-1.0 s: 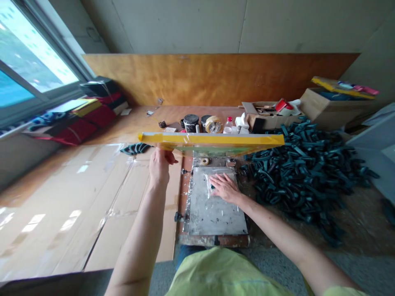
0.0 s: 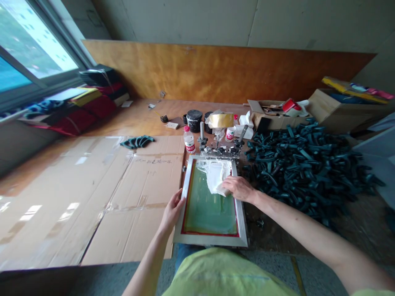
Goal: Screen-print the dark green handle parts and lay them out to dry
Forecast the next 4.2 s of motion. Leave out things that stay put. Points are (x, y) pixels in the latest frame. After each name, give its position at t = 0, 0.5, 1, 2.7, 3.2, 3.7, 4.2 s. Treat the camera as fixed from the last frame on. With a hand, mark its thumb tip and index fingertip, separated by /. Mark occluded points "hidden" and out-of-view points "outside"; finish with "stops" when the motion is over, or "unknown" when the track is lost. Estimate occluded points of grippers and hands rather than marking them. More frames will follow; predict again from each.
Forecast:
screen printing frame with yellow tape: (211, 200) (211, 201) (216, 163) (214, 147) (213, 199) (214, 184) (210, 201)
small wooden squeegee: (225, 187) (223, 182) (218, 151) (218, 151) (218, 151) (218, 151) (218, 165)
left hand: (185, 197)/(183, 191) (185, 196)/(182, 190) (165, 152)/(178, 156) (165, 145)/(173, 154) (171, 186)/(179, 187) (167, 173)/(177, 177) (185, 200)/(182, 192)
right hand: (229, 186)/(224, 190) (222, 182)/(217, 180) (240, 162)/(239, 160) (219, 189)/(217, 186) unknown

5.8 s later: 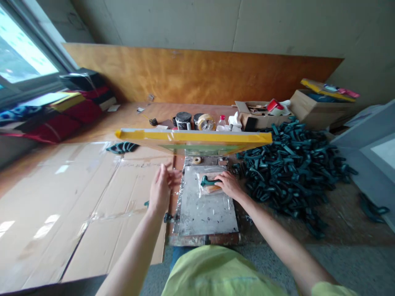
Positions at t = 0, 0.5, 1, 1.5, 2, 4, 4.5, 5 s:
screen printing frame with yellow tape: (196, 142) (196, 142) (196, 142) (199, 182) (200, 198) (192, 141) stops
small wooden squeegee: hidden hidden hidden (210, 149) (209, 168) hidden hidden hidden
dark green handle: (209, 182) (135, 215) (143, 213) stops
dark green handle: hidden (261, 171) (219, 177) (182, 192) (137, 209) hidden (135, 220) (142, 222)
left hand: (170, 168)/(178, 169) (141, 212)/(143, 221) (149, 178)/(153, 182) (150, 172)/(162, 174) (174, 199)/(170, 193) unknown
right hand: (214, 186)/(213, 183) (256, 172)/(256, 169) (226, 180)/(221, 177) (229, 171)/(225, 170) (211, 172)/(210, 172) (248, 186)/(246, 188) (254, 197)/(250, 198) (256, 202)/(251, 198)

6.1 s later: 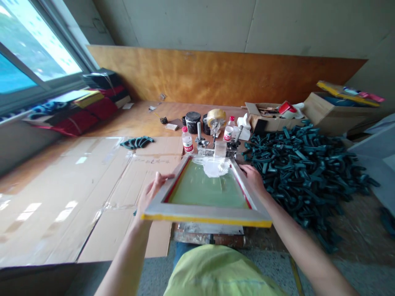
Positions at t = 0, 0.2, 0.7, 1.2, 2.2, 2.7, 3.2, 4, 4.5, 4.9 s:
screen printing frame with yellow tape: (208, 188) (206, 199) (207, 197) (207, 199) (209, 140) (209, 140) (209, 140) (207, 191) (208, 198) (208, 198)
small wooden squeegee: (220, 150) (219, 155) (217, 182) (217, 185) hidden hidden hidden (215, 150) (214, 163) (222, 184)
dark green handle: hidden hidden hidden hidden (212, 182) (131, 230) hidden hidden (136, 221) (136, 221)
dark green handle: hidden hidden hidden hidden hidden (267, 192) (229, 181) hidden hidden hidden
left hand: (164, 175)/(172, 178) (178, 197)/(174, 189) (180, 199)/(176, 192) (179, 198)/(176, 192) (194, 181)/(198, 185) (138, 226)/(142, 229) unknown
right hand: (238, 170)/(238, 166) (227, 160)/(226, 151) (223, 183)/(218, 185) (220, 184)/(214, 185) (217, 190)/(216, 189) (265, 188)/(264, 186) (232, 180)/(228, 182) (241, 158)/(240, 154) (217, 166)/(215, 165) (227, 185)/(221, 188)

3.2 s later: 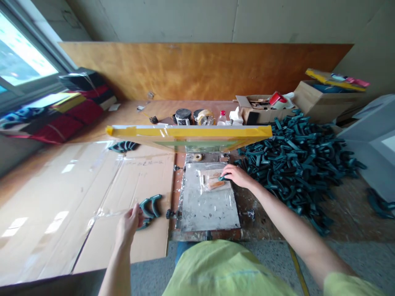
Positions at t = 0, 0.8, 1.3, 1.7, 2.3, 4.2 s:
screen printing frame with yellow tape: (193, 137) (197, 190) (202, 196) (202, 196) (201, 197) (206, 142)
small wooden squeegee: hidden (207, 147) (208, 160) (216, 181) (207, 160) hidden
dark green handle: (223, 177) hidden hidden hidden hidden (124, 236)
right hand: (226, 176)/(222, 178) (234, 153)/(233, 149) (211, 163)/(209, 162) (222, 181)/(215, 184) (210, 165)/(202, 156) (242, 163)/(246, 165)

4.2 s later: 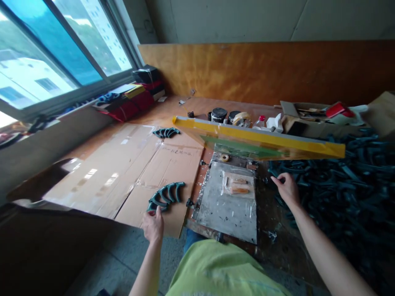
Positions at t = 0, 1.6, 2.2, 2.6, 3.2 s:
screen printing frame with yellow tape: (250, 141) (250, 141) (236, 172) (225, 198) (224, 197)
small wooden squeegee: hidden (240, 146) (240, 146) (236, 158) (237, 179)
dark green handle: (178, 191) (168, 141) stops
dark green handle: (170, 192) (162, 139) (164, 142) stops
dark green handle: (164, 196) (156, 139) (160, 143) stops
dark green handle: (157, 201) (152, 140) (155, 143) stops
dark green handle: (152, 207) (148, 141) (151, 144) stops
left hand: (162, 205)/(157, 208) (172, 148)/(167, 144) (190, 150)/(198, 159) (199, 184)/(195, 176) (198, 184)/(197, 179)

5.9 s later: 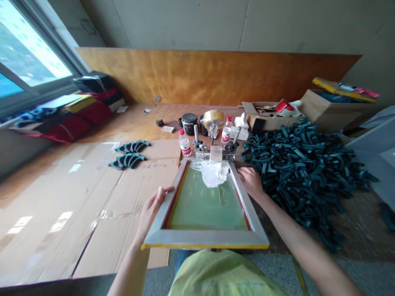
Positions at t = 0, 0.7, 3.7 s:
screen printing frame with yellow tape: (207, 202) (207, 202) (206, 186)
small wooden squeegee: (216, 155) (222, 188) (217, 150)
left hand: (165, 189)/(172, 187) (179, 204)/(178, 198) (155, 173)/(169, 175)
right hand: (235, 174)/(231, 175) (224, 187)/(222, 190) (237, 168)/(234, 165)

